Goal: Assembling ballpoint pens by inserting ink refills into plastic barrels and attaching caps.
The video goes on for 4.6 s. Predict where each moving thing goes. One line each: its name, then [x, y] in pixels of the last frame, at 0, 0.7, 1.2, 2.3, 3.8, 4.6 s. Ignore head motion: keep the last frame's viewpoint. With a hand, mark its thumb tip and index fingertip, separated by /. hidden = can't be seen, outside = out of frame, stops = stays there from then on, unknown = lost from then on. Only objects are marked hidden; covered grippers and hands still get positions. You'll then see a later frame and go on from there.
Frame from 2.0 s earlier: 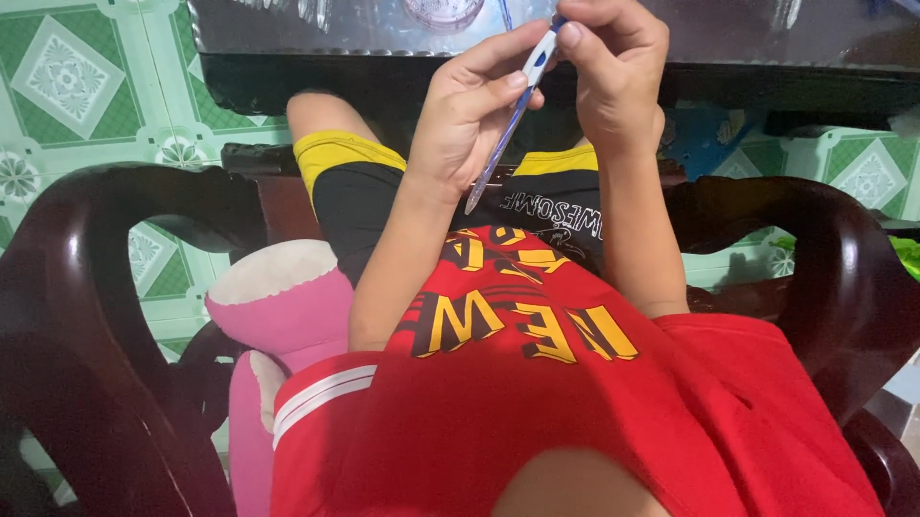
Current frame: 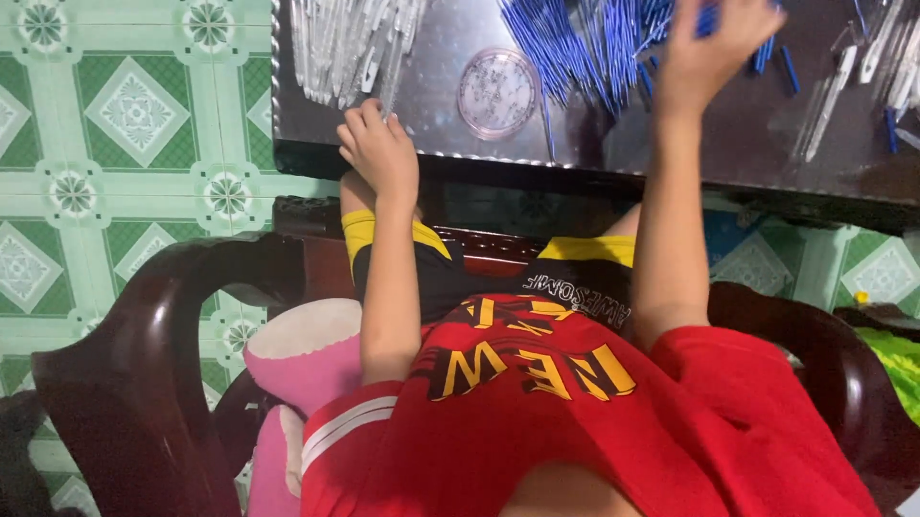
clear pen barrel with white clip: hidden [394, 66] [431, 105] [497, 144] [501, 159] [511, 187]
left hand: [388, 118]/[380, 105] [403, 108]/[395, 102] [429, 161]/[435, 161] [465, 185]/[474, 178] [465, 192]/[478, 183] [499, 207]/[504, 190]

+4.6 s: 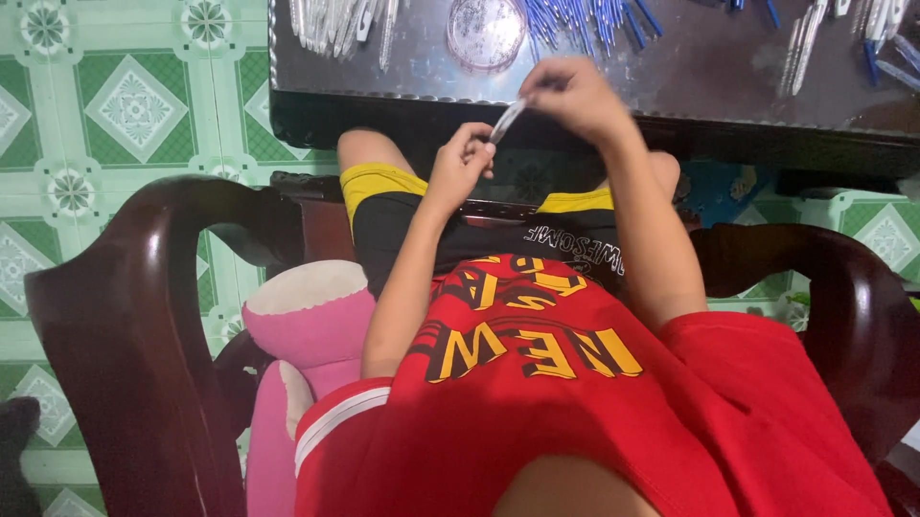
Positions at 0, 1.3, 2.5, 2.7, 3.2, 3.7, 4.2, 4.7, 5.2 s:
clear pen barrel with white clip: [502, 126] hidden [516, 123] [516, 125] hidden hidden hidden [522, 124] [508, 136]
thin blue ink refill: [535, 49] [541, 61] [565, 67] [561, 81] [555, 94] [535, 93] [543, 85] [607, 74] [582, 94]
short blue plastic pen cap: hidden hidden hidden hidden hidden hidden hidden [649, 67] [628, 87]
left hand: [491, 149]/[495, 133] [506, 122]/[506, 128] [520, 120]/[526, 116] [520, 124]/[524, 126] [521, 132]/[527, 130] [502, 133]/[510, 131] [504, 129]/[512, 128] [547, 117]/[551, 120] [532, 125]/[540, 126]
right hand: [525, 96]/[520, 95] [541, 90]/[553, 103] [529, 108]/[534, 107] [523, 121]/[530, 105] [542, 96]/[552, 114] [720, 25]/[723, 26] [656, 5]/[656, 9] [658, 60]/[637, 56] [636, 80]/[618, 80]

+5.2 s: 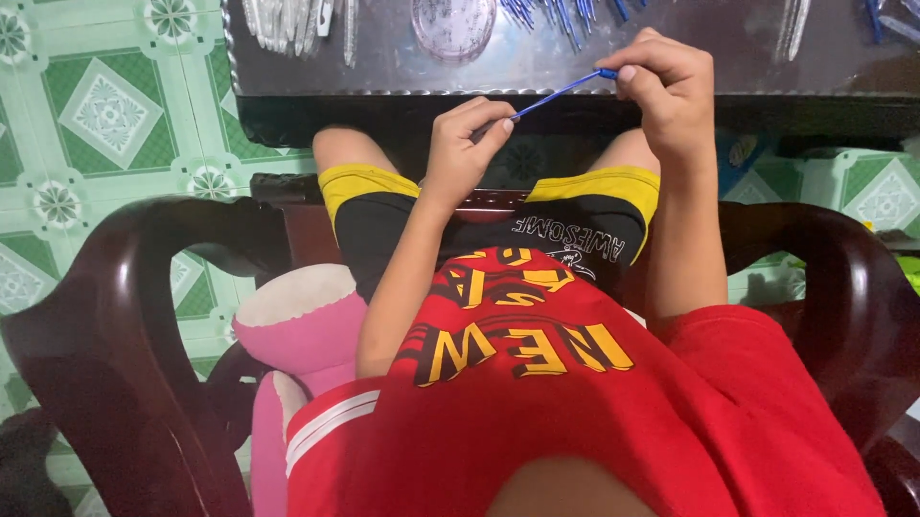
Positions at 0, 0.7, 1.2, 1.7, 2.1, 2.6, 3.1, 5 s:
clear pen barrel with white clip: [486, 132] [428, 165] [439, 204] [494, 184] [487, 188] [486, 196] [476, 119] hidden
thin blue ink refill: [555, 95] [525, 134] [527, 175] hidden hidden hidden hidden hidden
short blue plastic pen cap: [611, 73] [605, 114] [585, 159] hidden hidden hidden [460, 78] hidden
left hand: [510, 120]/[519, 120] [485, 147]/[492, 148] [500, 189]/[508, 183] [484, 177]/[509, 164] [489, 178]/[510, 156] [505, 170]/[512, 162] [466, 105]/[461, 63] [379, 45]/[349, 28]
right hand: [618, 65]/[600, 66] [573, 122]/[586, 119] [576, 170]/[580, 162] [523, 140]/[507, 132] [525, 146]/[474, 123] [508, 155]/[482, 109] [470, 148]/[481, 106] outside

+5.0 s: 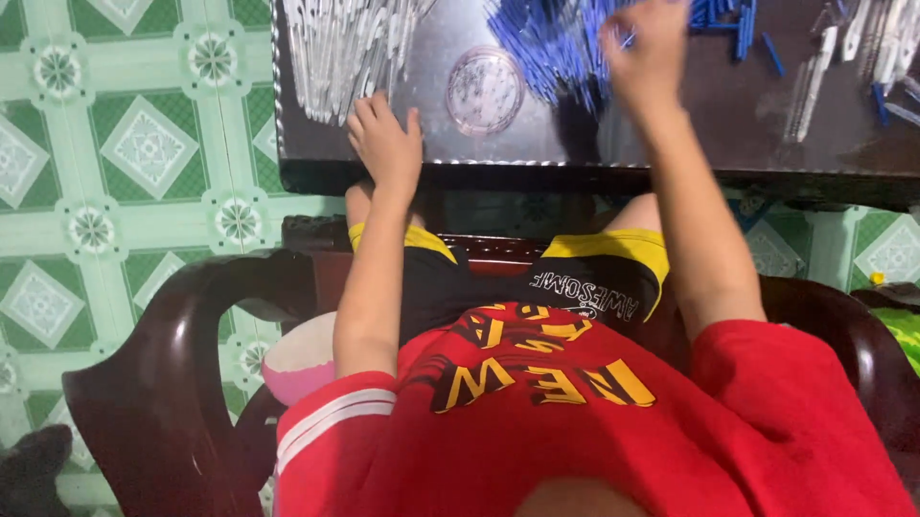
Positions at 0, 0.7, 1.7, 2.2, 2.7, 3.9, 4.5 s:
clear pen barrel with white clip: hidden [410, 126] [451, 122] [459, 116] [464, 111] [480, 155] [487, 153]
left hand: [411, 111]/[384, 96] [419, 151]/[419, 138] [449, 133]/[457, 126] [459, 125]/[462, 134] [465, 119]/[467, 106] [484, 158]/[493, 134] [491, 156]/[493, 127]
right hand: [587, 52]/[599, 37] [494, 76]/[500, 78] [504, 48]/[494, 47] [500, 51]/[497, 57] [495, 57]/[495, 67] [565, 75]/[565, 69] [574, 66]/[568, 67]

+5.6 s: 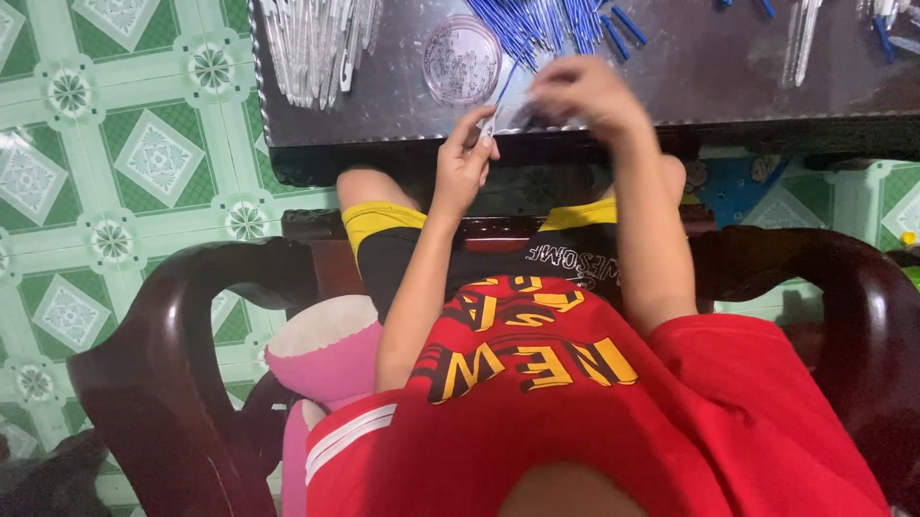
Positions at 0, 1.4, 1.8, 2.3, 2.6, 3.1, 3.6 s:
clear pen barrel with white clip: [486, 132] [495, 149] [497, 148] [499, 155] [509, 153] [491, 207] [503, 163]
thin blue ink refill: [505, 89] [528, 101] [531, 102] [534, 105] hidden hidden hidden
short blue plastic pen cap: [615, 37] [588, 41] [588, 46] [585, 50] [534, 108] hidden hidden
left hand: [490, 136]/[494, 108] [502, 149]/[503, 135] [504, 151]/[505, 134] [504, 156]/[507, 140] [519, 149]/[525, 119] [519, 164]/[522, 136] [512, 152]/[525, 117]
right hand: [537, 88]/[537, 87] [598, 29]/[604, 19] [595, 39]/[593, 37] [592, 49]/[593, 45] [535, 116]/[518, 91] [515, 150]/[495, 128] [537, 92]/[529, 99]

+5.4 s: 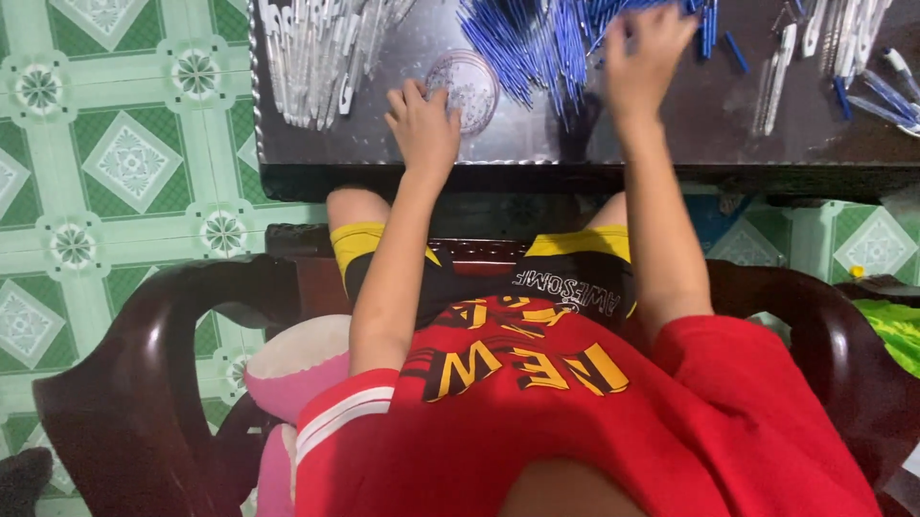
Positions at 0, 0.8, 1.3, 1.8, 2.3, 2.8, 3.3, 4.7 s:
clear pen barrel with white clip: hidden hidden hidden [368, 59] [428, 118] [457, 136] [466, 144] [502, 221]
left hand: [456, 106]/[446, 93] [417, 87]/[417, 79] [387, 76]/[371, 59] [347, 96]/[347, 85] [366, 165]/[371, 156] [390, 175]/[394, 167] [402, 179]/[405, 170] [511, 196]/[515, 176]

